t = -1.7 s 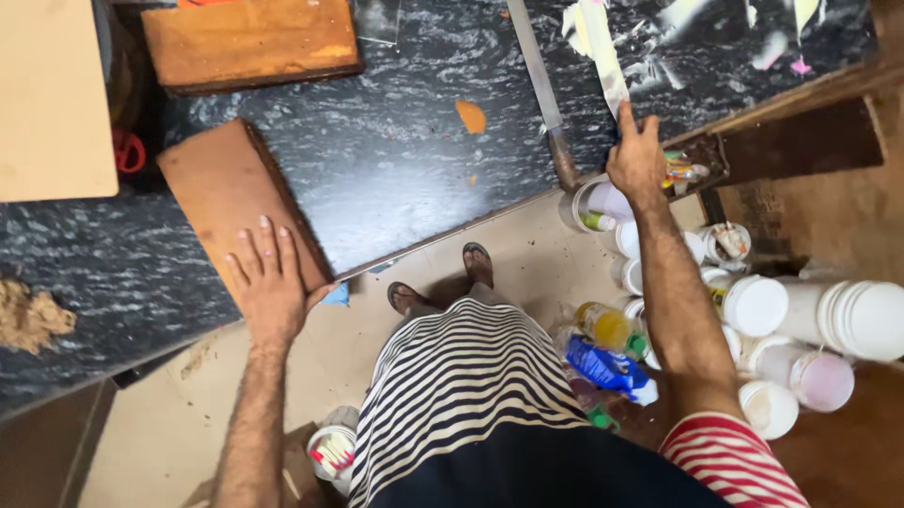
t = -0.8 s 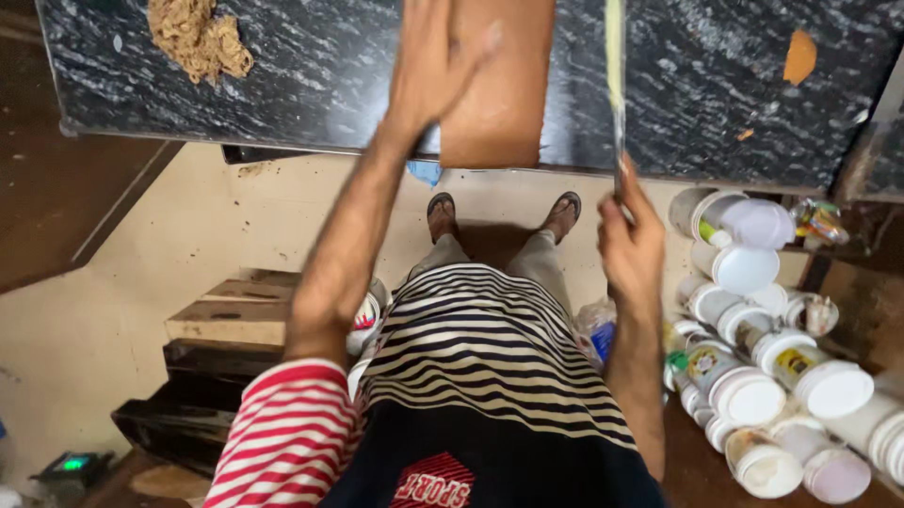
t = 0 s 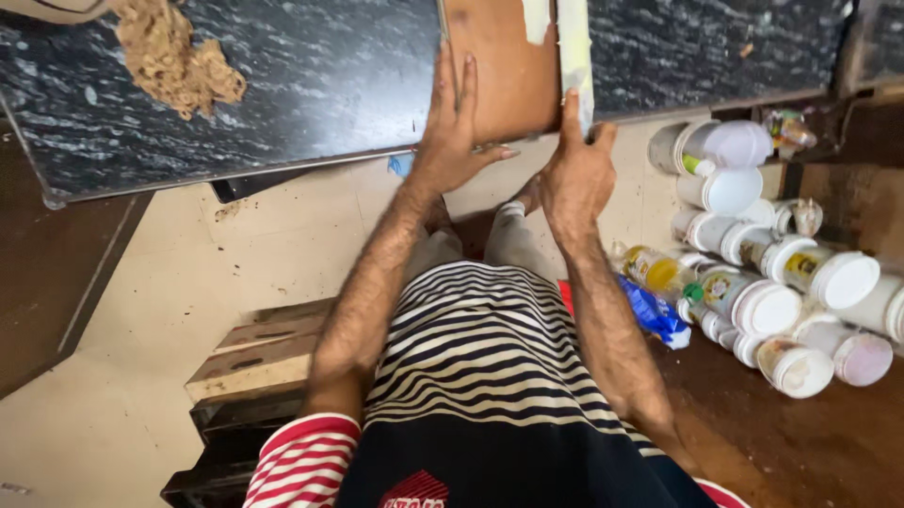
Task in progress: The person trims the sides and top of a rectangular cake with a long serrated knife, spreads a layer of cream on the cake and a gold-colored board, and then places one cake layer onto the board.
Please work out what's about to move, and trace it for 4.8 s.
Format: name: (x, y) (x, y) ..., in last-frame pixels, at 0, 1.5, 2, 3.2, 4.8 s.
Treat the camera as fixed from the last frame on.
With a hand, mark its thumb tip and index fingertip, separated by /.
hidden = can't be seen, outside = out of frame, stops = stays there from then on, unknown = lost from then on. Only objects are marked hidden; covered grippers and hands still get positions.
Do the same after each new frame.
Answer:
palette knife with blue handle: (576, 78) (588, 132) outside (610, 121) outside
left hand: (512, 158)/(463, 59) (501, 157)/(463, 57) (502, 165)/(449, 75) (399, 243)/(363, 225) (421, 231)/(407, 214)
right hand: (559, 158)/(566, 98) (647, 151)/(646, 141) outside (619, 201)/(621, 155) (700, 61)/(694, 2)

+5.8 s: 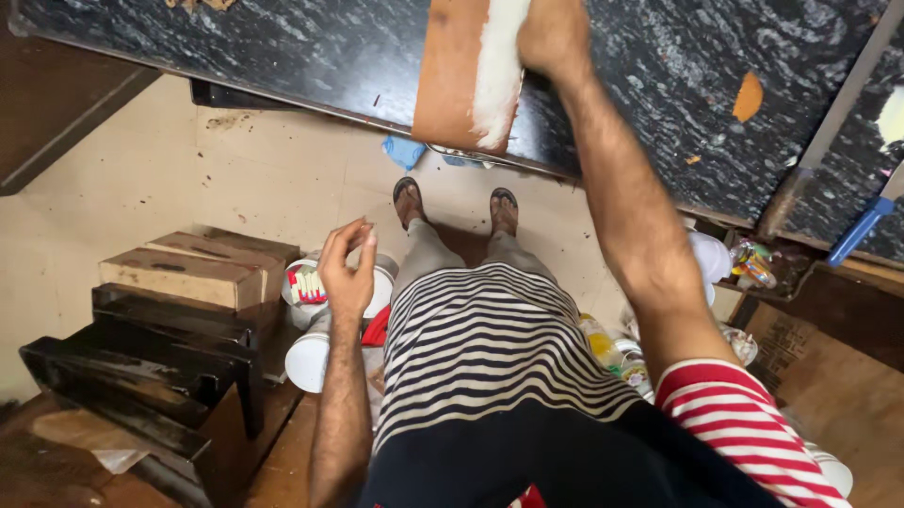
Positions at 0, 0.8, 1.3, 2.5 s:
left hand: (374, 238)/(367, 224) (359, 262)/(350, 249) (332, 278)/(320, 268) (416, 376)/(417, 380)
right hand: (532, 20)/(529, 9) (587, 115)/(567, 35) (546, 187)/(525, 141) (443, 195)/(433, 185)

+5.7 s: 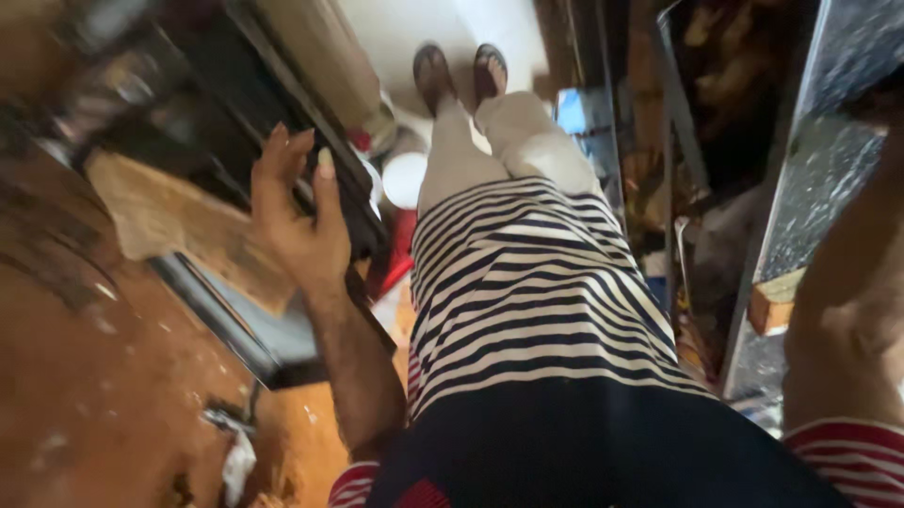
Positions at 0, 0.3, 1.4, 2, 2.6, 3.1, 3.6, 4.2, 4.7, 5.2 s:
golden rectangular cake slab: hidden hidden hidden hidden hidden outside (773, 412) (829, 322) (870, 208) (872, 207)
left hand: (328, 159)/(288, 130) (342, 33)/outside outside (704, 66)/(740, 1) (845, 332)/(874, 310) (832, 365)/(839, 344) (808, 390)/(769, 368) (876, 297)/(874, 280) (803, 213)/(839, 223) (875, 213)/outside

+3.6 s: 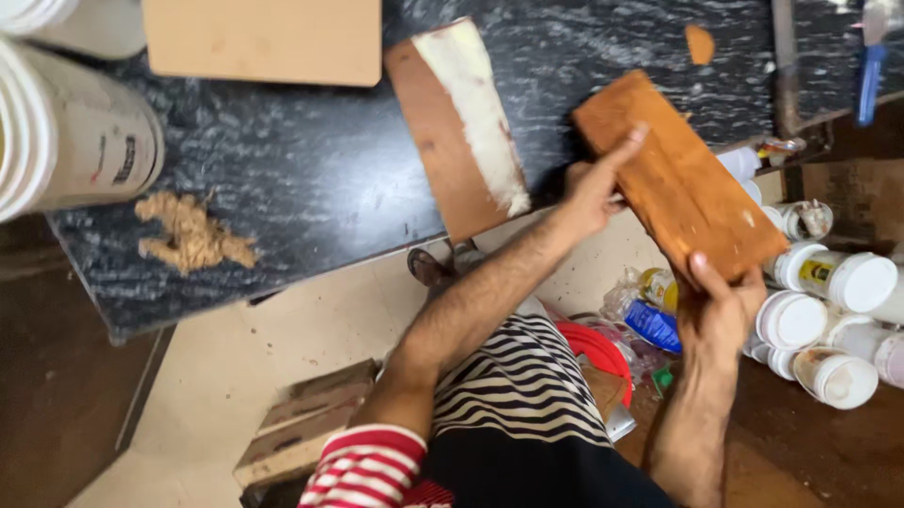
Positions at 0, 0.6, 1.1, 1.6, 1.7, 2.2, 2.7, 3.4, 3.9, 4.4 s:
golden rectangular cake slab: (678, 181) (348, 319) (290, 220) (307, 196) (346, 188) (447, 135) (460, 136) (467, 118) (474, 114) (470, 125)
left hand: (637, 134)/(634, 143) (282, 326)/(290, 300) (324, 251)/(310, 247) (326, 180)/(246, 155) (356, 174)/(284, 142) (441, 121)/(387, 82) (485, 231)/(455, 158) (527, 102)/(460, 49) (506, 72)/(449, 44) unknown
right hand: (704, 256)/(733, 225) (451, 220)/(441, 175) (471, 291)/(459, 270) (591, 238)/(587, 220) (593, 238)/(589, 219) (633, 169)/(634, 150) (623, 180)/(635, 134) (638, 165)/(644, 135) (641, 160)/(646, 133) (649, 157)/(651, 128)

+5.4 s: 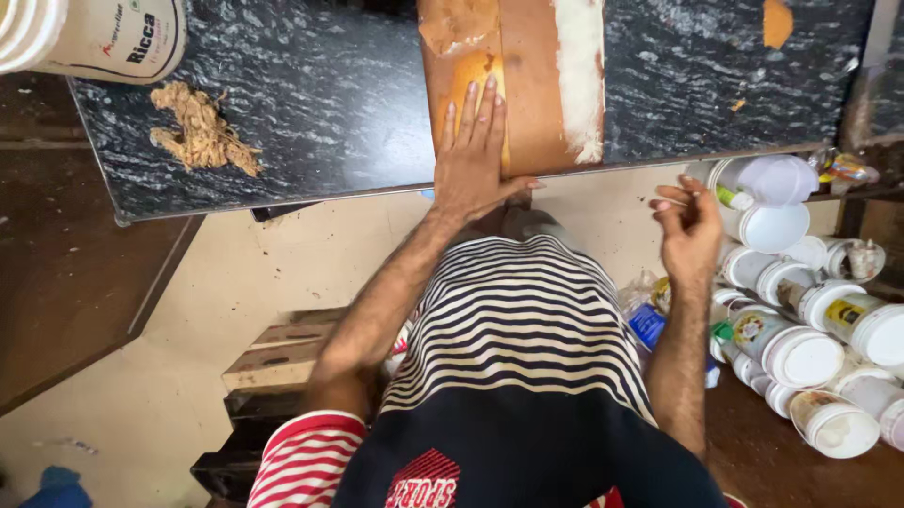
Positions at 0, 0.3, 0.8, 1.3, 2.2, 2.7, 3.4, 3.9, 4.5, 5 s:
brown rectangular cake slab: (554, 73) (554, 73) (587, 54) (597, 89) stops
golden rectangular cake slab: (463, 82) (464, 66) (503, 60) (509, 101) stops
long serrated knife with dark handle: (873, 63) (873, 63) (873, 63) outside outside outside (843, 33) (575, 115) (569, 106) (549, 92)
left hand: (535, 184)/(493, 95) (469, 102)/(410, 48) (509, 97)/(458, 42) (606, 49)/outside (623, 174)/(578, 90) (553, 183)/(521, 100) (496, 84)/(471, 38) (475, 83)/(481, 83) (492, 69)/(492, 59) (492, 72)/(493, 59)
right hand: (669, 203)/(686, 181) (656, 220)/(670, 192) (718, 204)/(728, 181) (843, 111)/(883, 72) (852, 99)/(885, 61) (799, 80)/(837, 31) (755, 164)/(779, 139) (577, 215)/(562, 216) (559, 214)/(547, 216) (544, 194)/(533, 201)

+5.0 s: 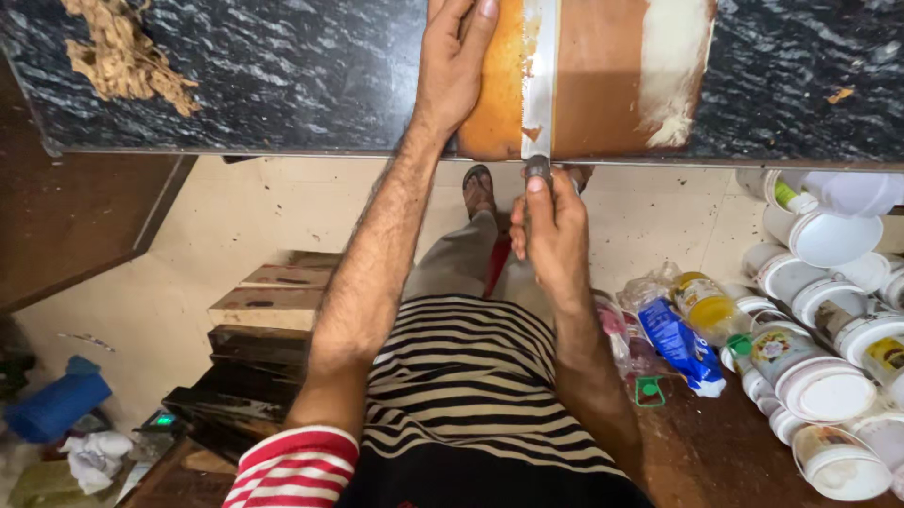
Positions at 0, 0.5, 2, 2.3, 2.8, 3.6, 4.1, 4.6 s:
long serrated knife with dark handle: (538, 56) (500, 87) (488, 118) (472, 129) (512, 119) outside outside outside
left hand: (489, 7)/outside (461, 7)/outside (428, 15)/(469, 4) (430, 15)/outside (422, 13)/outside outside outside outside
right hand: (536, 190)/(522, 196) (506, 212)/(497, 211) (483, 218)/(476, 213) (474, 218)/(466, 216) (515, 237)/(506, 232) (815, 141)/(832, 138) outside outside

